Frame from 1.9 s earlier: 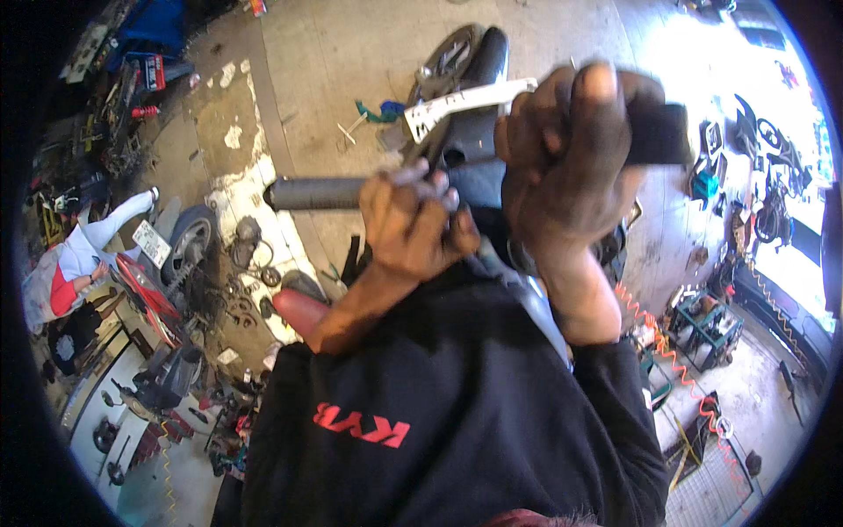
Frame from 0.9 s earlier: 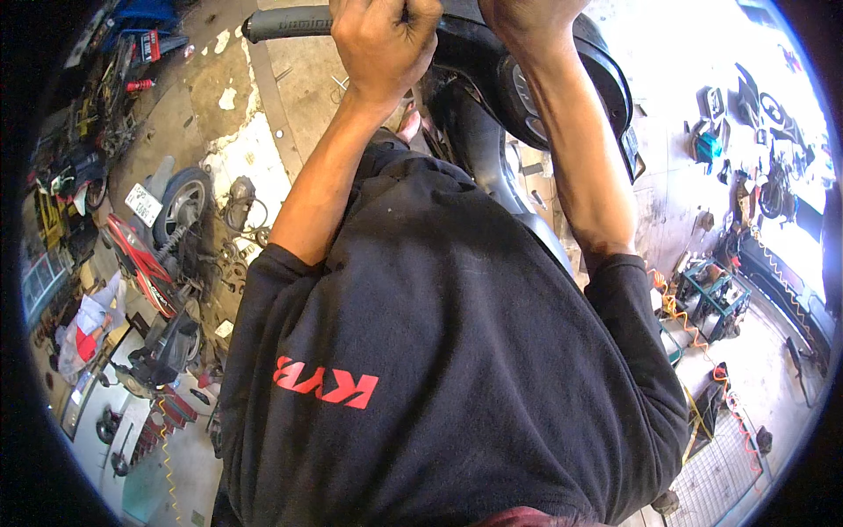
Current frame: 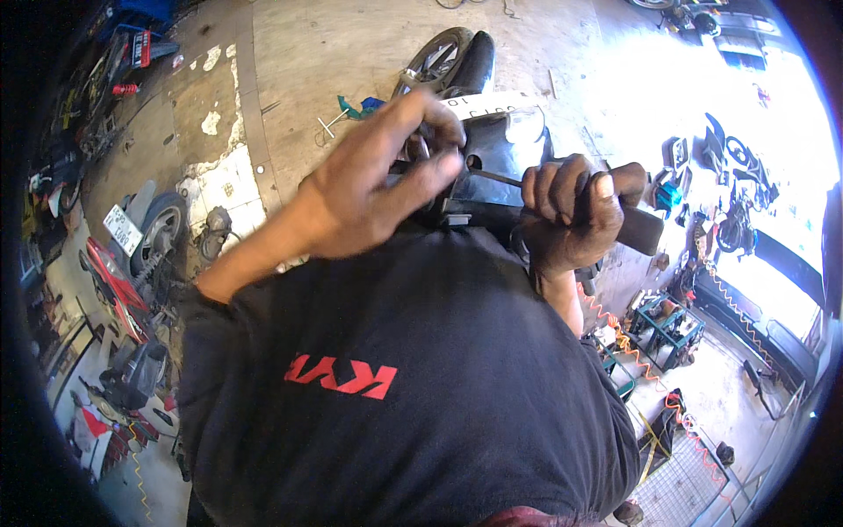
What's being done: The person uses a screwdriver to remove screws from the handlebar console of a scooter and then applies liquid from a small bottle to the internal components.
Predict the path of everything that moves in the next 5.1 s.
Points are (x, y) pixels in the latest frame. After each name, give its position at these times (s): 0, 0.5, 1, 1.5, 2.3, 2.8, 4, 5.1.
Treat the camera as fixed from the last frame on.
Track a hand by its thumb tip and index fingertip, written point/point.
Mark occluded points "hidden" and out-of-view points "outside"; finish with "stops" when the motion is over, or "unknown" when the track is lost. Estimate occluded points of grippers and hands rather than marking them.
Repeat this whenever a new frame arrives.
screwdriver with thick black handle: (593, 213) (594, 236) (622, 164) (494, 95) (464, 64) (457, 53) (440, 50) (384, 220)
left hand: (464, 165)/(457, 134) (537, 137)/(535, 115) (501, 152)/(505, 132) (470, 138)/(483, 96) (482, 194)/(492, 96) (493, 201)/(475, 110) (489, 207)/(481, 104) (479, 207)/(511, 97)
right hand: (611, 178)/(601, 200) (580, 205)/(577, 206) (579, 128)/(573, 156) (449, 105)/(455, 88) (426, 98)/(462, 62) (454, 85)/(452, 35) (413, 89)/(428, 50) (413, 178)/(422, 144)

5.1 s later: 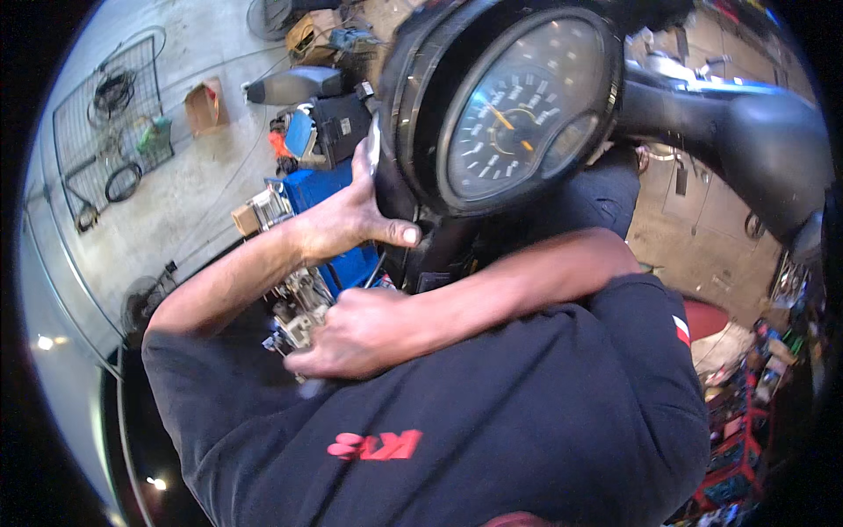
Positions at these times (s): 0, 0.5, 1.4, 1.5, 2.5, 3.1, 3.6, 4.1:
screwdriver with thick black handle: (324, 369) (323, 326) (461, 286) (485, 266) (277, 229) (319, 266) (376, 304) (357, 311)
left hand: (427, 241)/(372, 140) (439, 233)/(374, 142) (403, 208)/(382, 126) (405, 205)/(382, 124) (391, 87)/(378, 53) (399, 82)/(405, 52) (386, 114)/(407, 95) (396, 230)/(421, 168)
right hand: (320, 345)/(309, 334) (321, 335)/(307, 318) (450, 313)/(451, 264) (457, 305)/(463, 248) (286, 253)/(266, 223) (318, 289)/(344, 276) (359, 317)/(371, 307) (340, 332)/(356, 315)

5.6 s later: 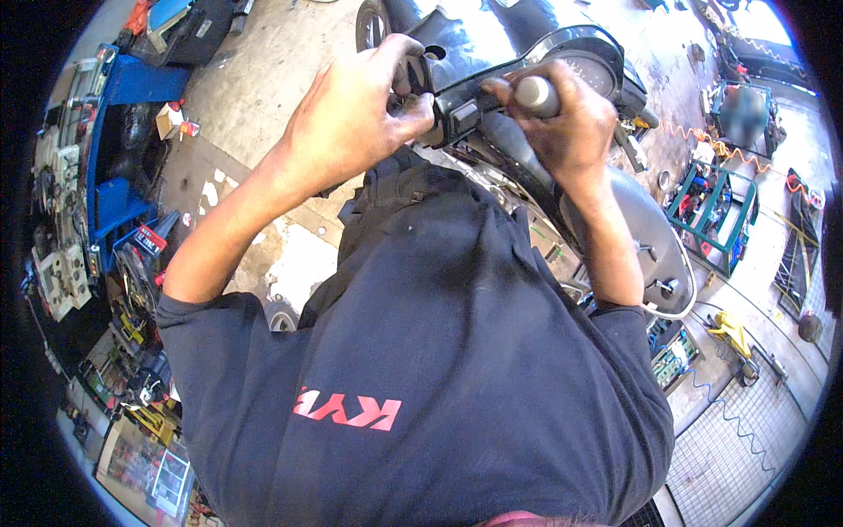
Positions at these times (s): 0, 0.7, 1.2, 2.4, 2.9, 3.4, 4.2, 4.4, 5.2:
screwdriver with thick black handle: (536, 97) (521, 102) (496, 153) (556, 229) (598, 380) (603, 393) (608, 413) (610, 414) (591, 385)
left hand: (420, 103)/(422, 56) (420, 104)/(404, 92) (419, 112)/(405, 100) (431, 117)/(443, 97) (582, 368)/(586, 367) (595, 398)/(596, 394) (602, 418)/(603, 412) (603, 418)/(604, 413) (590, 391)/(592, 381)
right hand: (495, 89)/(530, 79) (484, 89)/(509, 83) (459, 151)/(469, 87) (537, 238)/(571, 211) (600, 398)/(612, 391) (594, 418)/(596, 415) (533, 474)/(529, 477) (533, 473)/(531, 476) (588, 393)/(589, 392)

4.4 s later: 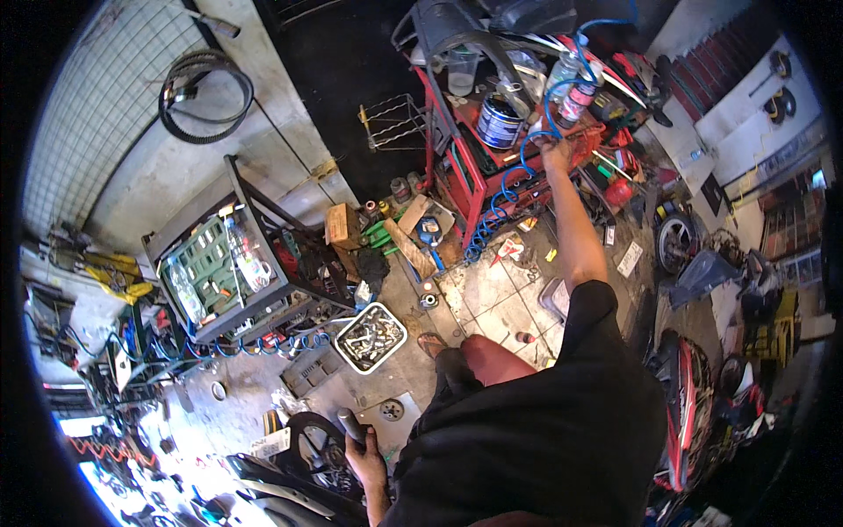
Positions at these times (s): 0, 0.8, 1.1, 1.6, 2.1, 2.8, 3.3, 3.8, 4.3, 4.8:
screwdriver with thick black handle: (354, 431) outside outside outside outside outside stops
left hand: (371, 429)/(367, 429) outside outside outside outside outside stops
right hand: (540, 139)/(545, 130) (381, 378)/(376, 368) outside outside outside outside stops

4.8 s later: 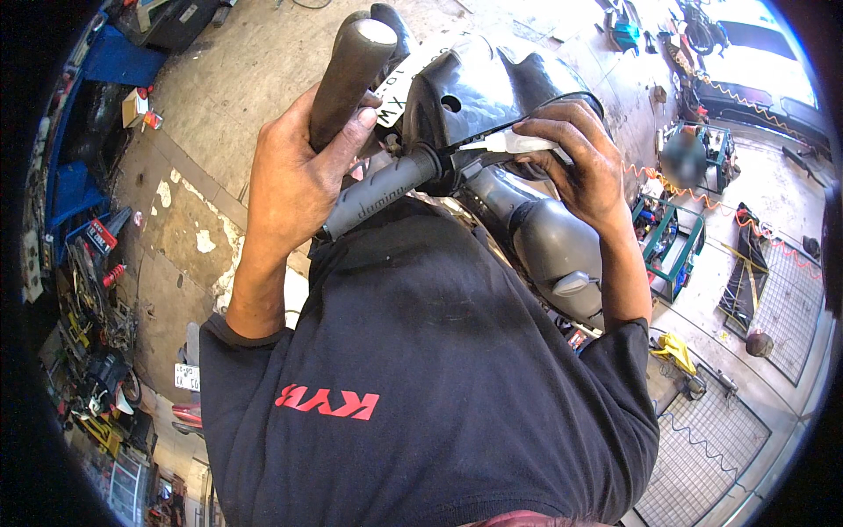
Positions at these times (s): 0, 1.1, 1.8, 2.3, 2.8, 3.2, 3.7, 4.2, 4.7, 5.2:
screwdriver with thick black handle: (345, 86) (362, 67) (392, 15) (439, 15) (436, 12) (445, 15) (460, 37) (469, 45) (470, 47) (480, 51)
small white nozzle bottle: (515, 142) (587, 183) (558, 241) (497, 203) (480, 206) stops
left hand: (370, 114)/(369, 99) (378, 92)/(373, 78) (412, 42)/(401, 42) (459, 31)/(455, 43) (455, 34)/(444, 44) (460, 40)/(446, 46) (472, 82)/(442, 40) (470, 85)/(446, 49) (475, 92)/(447, 53) (489, 108)/(451, 54)
right hand: (521, 159)/(524, 126) (550, 181)/(573, 161) (527, 225)/(546, 223) (445, 190)/(479, 188) (431, 185)/(467, 186) (432, 183)/(471, 185) (430, 183)/(472, 185) (428, 181)/(469, 183) (430, 182)/(473, 182) (433, 180)/(476, 180)

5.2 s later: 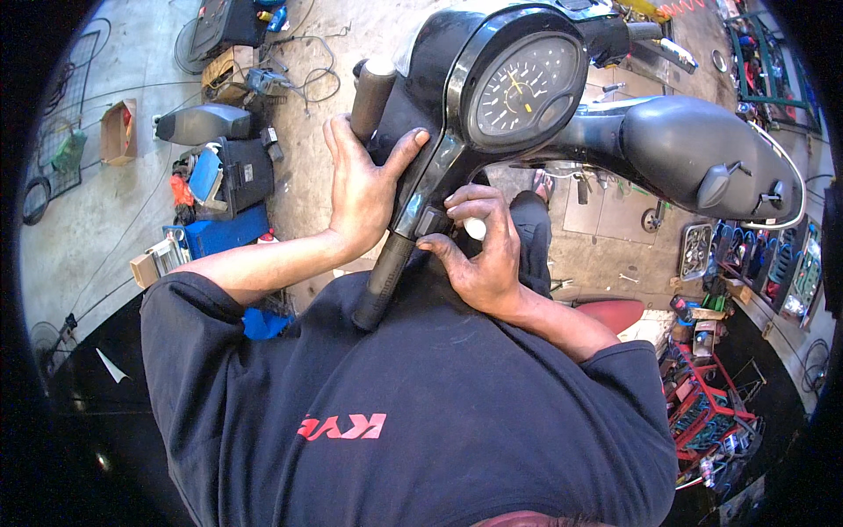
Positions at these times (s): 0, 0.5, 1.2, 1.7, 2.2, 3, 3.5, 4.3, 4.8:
screwdriver with thick black handle: (370, 103) (382, 100) (392, 109) (389, 111) (386, 112) (386, 113) (396, 116) (403, 115) (407, 116)
left hand: (423, 136)/(362, 123) (422, 133)/(366, 119) (410, 134)/(370, 114) (404, 138)/(365, 120) (402, 139)/(364, 119) (402, 138)/(365, 120) (404, 138)/(371, 120) (411, 138)/(376, 121) (412, 141)/(377, 122)

